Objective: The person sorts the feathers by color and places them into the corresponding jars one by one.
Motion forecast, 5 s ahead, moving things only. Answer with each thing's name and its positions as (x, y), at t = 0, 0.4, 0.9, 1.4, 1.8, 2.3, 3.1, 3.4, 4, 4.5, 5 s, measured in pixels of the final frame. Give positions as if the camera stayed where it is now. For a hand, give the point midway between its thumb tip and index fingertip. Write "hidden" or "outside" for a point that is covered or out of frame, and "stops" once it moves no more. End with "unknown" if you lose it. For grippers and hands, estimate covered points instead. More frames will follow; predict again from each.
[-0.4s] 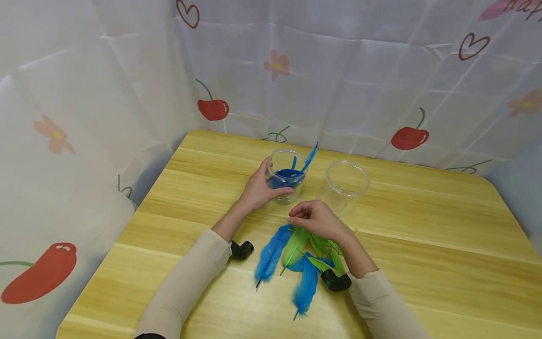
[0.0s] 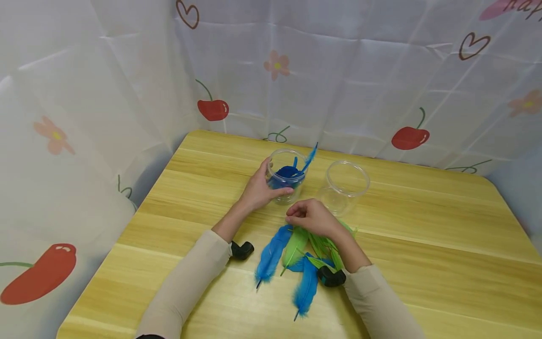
blue feather: (273, 254) (271, 257) (268, 259) (269, 244) (273, 234) (285, 212) (314, 162) (319, 157) (300, 168) stops
right hand: (289, 219) (287, 227) (287, 229) (292, 218) (298, 212) (314, 201) (354, 161) (353, 157) (332, 160) (337, 167) (346, 178)

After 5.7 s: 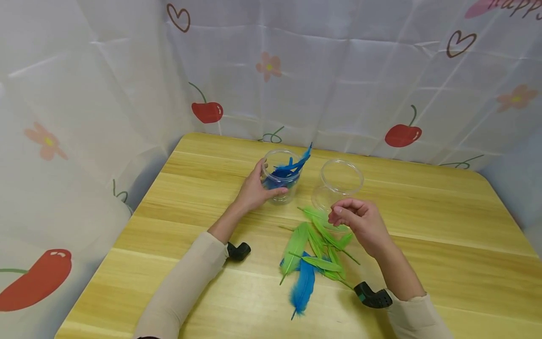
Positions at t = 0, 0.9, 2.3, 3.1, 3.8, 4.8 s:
right hand: (335, 211) (324, 265) (303, 266) (308, 263) (317, 262) (311, 269)

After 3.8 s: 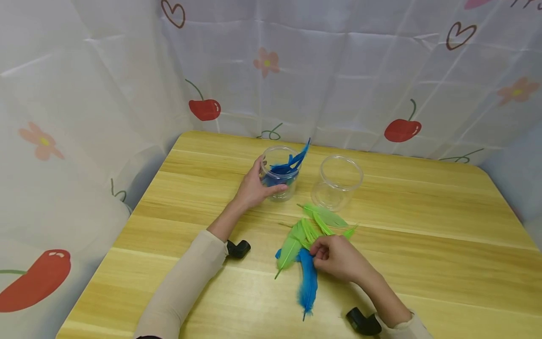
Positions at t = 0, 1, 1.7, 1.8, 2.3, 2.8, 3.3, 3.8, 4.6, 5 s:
blue feather: (308, 282) (309, 283) (311, 283) (312, 283) (318, 278) (322, 269) (327, 264) (326, 257) (319, 242) (322, 233)
blue feather: (299, 256) (299, 256) (299, 256) (299, 256) (302, 252) (306, 254) (318, 262) (318, 256) (310, 241) (314, 231)
broad green feather: (290, 247) (290, 247) (290, 247) (290, 247) (288, 250) (293, 261) (310, 283) stops
right hand: (316, 259) (311, 266) (318, 265) (318, 265) (318, 260) (324, 251) (325, 245) (326, 238) (330, 220) (334, 207)

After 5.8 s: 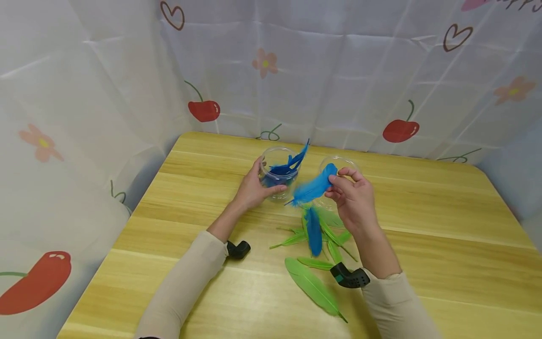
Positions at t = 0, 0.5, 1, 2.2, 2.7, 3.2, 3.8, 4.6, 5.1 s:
blue feather: (315, 187) (309, 168) (302, 160) (281, 173) hidden hidden hidden hidden hidden
right hand: (337, 175) (334, 166) (322, 160) (318, 170) (326, 191) (326, 205) (319, 217) (317, 220) (319, 216)

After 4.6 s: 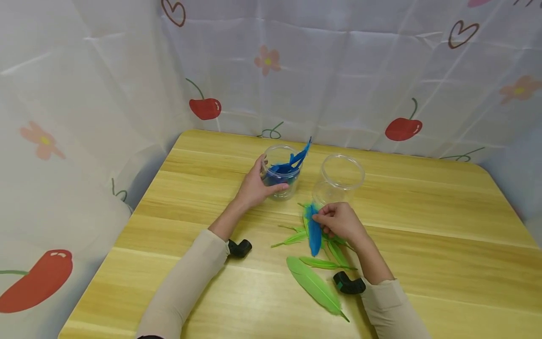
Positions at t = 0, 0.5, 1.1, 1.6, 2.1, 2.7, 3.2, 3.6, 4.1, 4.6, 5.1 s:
blue feather: (314, 230) (313, 227) (316, 179) (303, 165) (309, 141) (299, 142) (304, 136) (302, 134) (290, 152) (286, 154) (287, 158)
right hand: (318, 219) (321, 215) (335, 184) (319, 172) (326, 148) (312, 145) (316, 140) (313, 138) (300, 147) (295, 153) (302, 157)

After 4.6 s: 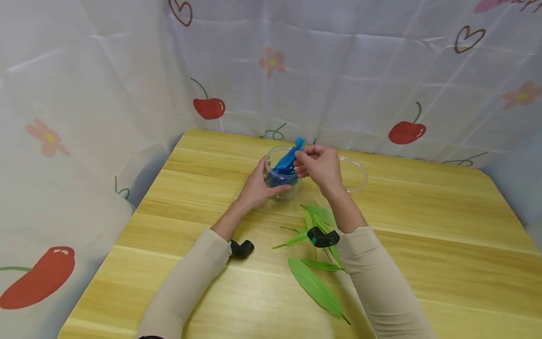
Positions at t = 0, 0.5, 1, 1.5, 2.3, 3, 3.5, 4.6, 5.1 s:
right hand: (299, 154) (307, 159) (336, 156) (362, 160) (390, 172) (378, 182) (359, 185) stops

